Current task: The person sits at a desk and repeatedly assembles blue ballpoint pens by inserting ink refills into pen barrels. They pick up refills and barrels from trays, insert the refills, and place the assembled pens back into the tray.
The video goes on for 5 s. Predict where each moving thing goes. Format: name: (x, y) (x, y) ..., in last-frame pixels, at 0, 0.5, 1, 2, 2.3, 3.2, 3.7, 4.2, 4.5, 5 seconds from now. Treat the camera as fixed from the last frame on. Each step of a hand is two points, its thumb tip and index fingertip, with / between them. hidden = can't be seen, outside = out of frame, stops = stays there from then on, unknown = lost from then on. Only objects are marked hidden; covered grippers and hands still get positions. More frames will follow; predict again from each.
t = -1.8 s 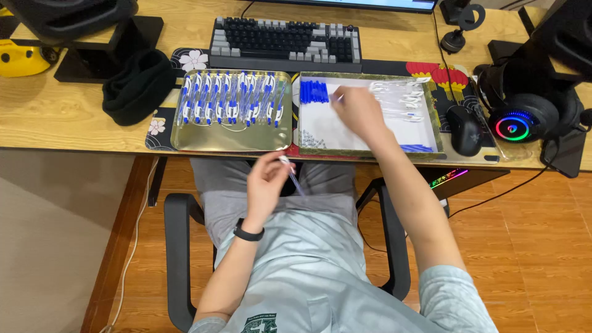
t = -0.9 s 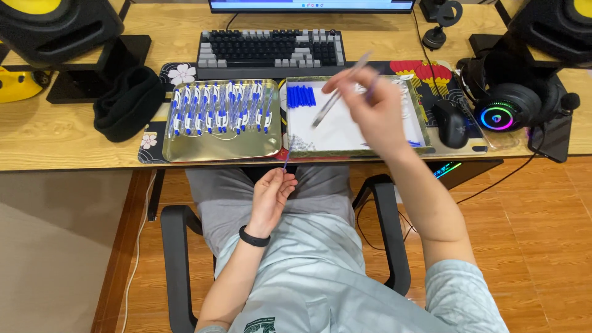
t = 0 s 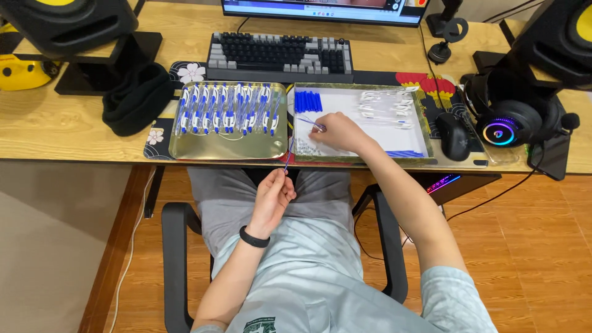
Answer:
blue ink refill: (311, 123) (294, 176) (382, 129) (410, 95) (419, 93) (410, 102) (395, 128) (400, 143) (356, 160) (343, 173)
clear pen barrel with white clip: hidden hidden hidden (383, 85) (391, 95) (389, 96) hidden hidden hidden hidden
blue ink refill: (289, 157) (279, 175) (388, 137) hidden hidden hidden hidden hidden hidden hidden
clear pen barrel with white clip: (276, 113) (276, 113) (276, 113) (276, 113) (276, 113) (276, 113) (269, 116) (279, 189) (292, 185) (293, 175)
left hand: (282, 172)/(287, 174) (285, 177)/(291, 179) (280, 173)/(292, 170) (282, 174)/(293, 176) (281, 174)/(292, 175) (272, 137)/(273, 135) (267, 121)/(260, 119) (274, 179)/(273, 180) (298, 184)/(290, 183) (291, 179)/(294, 167)
right hand: (313, 135)/(314, 135) (288, 181)/(280, 173) (381, 138)/(382, 136) (394, 104)/(383, 82) (396, 99)/(394, 91) (400, 109)/(402, 108) (385, 131)/(391, 136) (397, 136)/(378, 142) (348, 157)/(337, 157) (321, 165)/(313, 158)

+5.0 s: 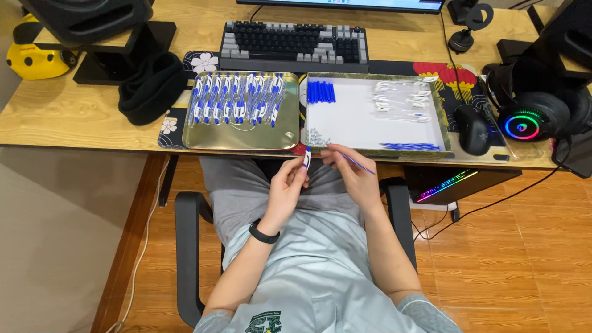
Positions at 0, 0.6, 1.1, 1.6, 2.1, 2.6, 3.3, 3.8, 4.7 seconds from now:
blue ink refill: (357, 163) (325, 178) (336, 169) (347, 145) (323, 167) (390, 184) (337, 70) (341, 67) (337, 164)
clear pen barrel with white clip: (305, 165) (294, 161) (303, 169) (307, 176) (310, 176) (314, 178) (318, 179) (314, 175) (307, 160)
blue pen plunger: hidden hidden hidden hidden hidden (351, 165) (330, 76) hidden hidden
left hand: (304, 169)/(306, 157) (296, 165)/(293, 157) (306, 171)/(303, 161) (312, 175)/(306, 166) (317, 178)/(309, 173) (320, 181)/(320, 175) (323, 181)/(324, 173) (319, 179)/(321, 169) (281, 159)/(283, 156)
right hand: (335, 154)/(327, 147) (306, 169)/(300, 164) (309, 168)/(306, 165) (338, 155)/(326, 146) (318, 170)/(317, 164) (358, 167)/(354, 160) (331, 89)/(333, 86) (340, 72)/(342, 89) (326, 173)/(314, 156)

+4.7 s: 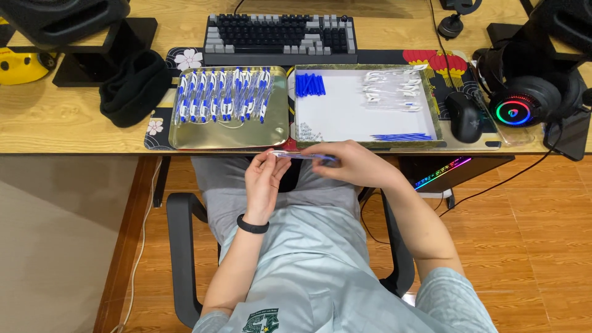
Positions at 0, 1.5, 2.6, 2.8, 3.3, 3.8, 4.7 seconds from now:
blue ink refill: (326, 158) (393, 92) (316, 103) (318, 102) (333, 131) (394, 118) (323, 173)
clear pen barrel with white clip: (296, 155) (403, 90) hidden hidden hidden hidden hidden
blue ink refill: hidden (306, 145) (306, 147) (301, 142) (327, 135) (391, 131) hidden
left hand: (270, 155)/(272, 152) (298, 167)/(303, 164) (298, 167)/(302, 164) (295, 164)/(300, 164) (301, 168)/(310, 162) (301, 167)/(311, 168) (319, 185)/(316, 167)
right hand: (315, 169)/(302, 151) (396, 102)/(400, 86) (314, 122)/(314, 117) (311, 116)/(310, 112) (317, 138)/(308, 128) (390, 134)/(388, 131) (338, 181)/(332, 180)

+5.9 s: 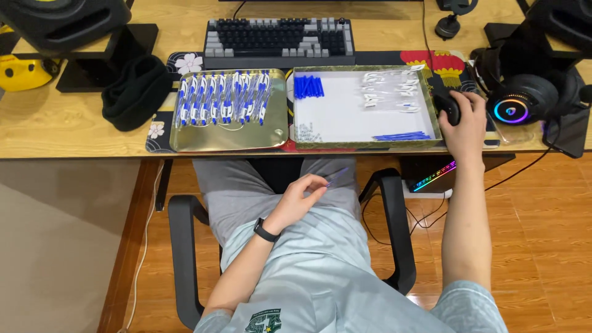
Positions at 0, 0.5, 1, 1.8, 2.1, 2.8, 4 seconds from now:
blue ink refill: (333, 176) (323, 169) (298, 166) hidden hidden hidden (303, 199)
left hand: (324, 189)/(327, 186) (321, 190)/(322, 182) (302, 180)/(303, 177) (232, 114)/(221, 110) (228, 117)/(215, 118) (224, 124)/(217, 130) (315, 200)/(316, 187)
right hand: (445, 112)/(451, 93) (436, 109)/(442, 88) (442, 108)/(449, 89) (443, 111)/(453, 90) (444, 110)/(456, 92) (443, 113)/(451, 93) (300, 200)/(296, 195)

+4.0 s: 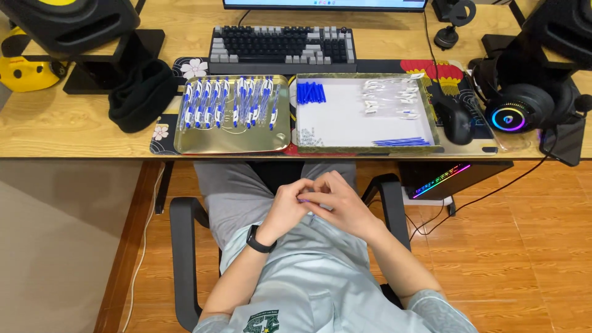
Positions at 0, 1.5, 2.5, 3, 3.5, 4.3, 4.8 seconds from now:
blue ink refill: (306, 202) (349, 161) (316, 181) (328, 168) (343, 153) (319, 164) (364, 168)
clear pen barrel with white clip: hidden (298, 170) (286, 163) (290, 170) (294, 172) (299, 178) (305, 177)
left hand: (318, 203)/(318, 191) (290, 169)/(308, 169) (286, 165)/(286, 156) (292, 171)/(292, 163) (290, 171)/(293, 165) (307, 179)/(299, 173) (307, 178)/(309, 174)
right hand: (304, 202)/(299, 197) (328, 163)/(318, 169) (298, 174)/(294, 169) (306, 170)/(303, 167) (326, 170)/(359, 137) (306, 176)/(306, 168) (332, 167)/(332, 167)

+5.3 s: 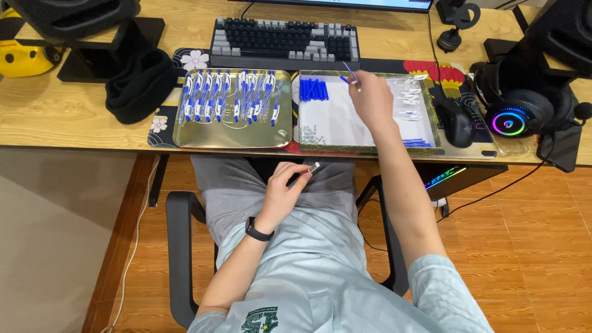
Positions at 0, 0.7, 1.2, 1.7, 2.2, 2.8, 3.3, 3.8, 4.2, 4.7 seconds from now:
blue ink refill: (351, 73) (337, 89) (338, 105) (329, 140) (326, 134) (418, 79) (407, 79) (351, 115) (334, 110) (323, 152)
clear pen barrel with white clip: (307, 172) (309, 176) (302, 171) (304, 152) (308, 135) (399, 75) (394, 84) stops
blue pen plunger: (346, 80) (331, 90) stops
blue ink refill: hidden hidden hidden hidden (304, 160) (306, 151) (307, 150) (313, 150) (305, 150) (306, 159)
left hand: (309, 174)/(309, 169) (312, 177)/(314, 173) (297, 171)/(284, 146) (284, 160)/(287, 151) (303, 172)/(308, 166) (301, 173)/(307, 167) (301, 171)/(307, 166) (304, 173)/(309, 168) (301, 170)/(306, 166) (302, 169)/(312, 161)
right hand: (354, 87)/(349, 84) (340, 99)/(335, 103) (330, 105)/(327, 108) (320, 154)/(319, 143) (304, 147)/(304, 139) (398, 84)/(401, 80) (402, 92)/(400, 87) (327, 128)/(320, 122) (326, 121)/(324, 116) (311, 160)/(303, 155)

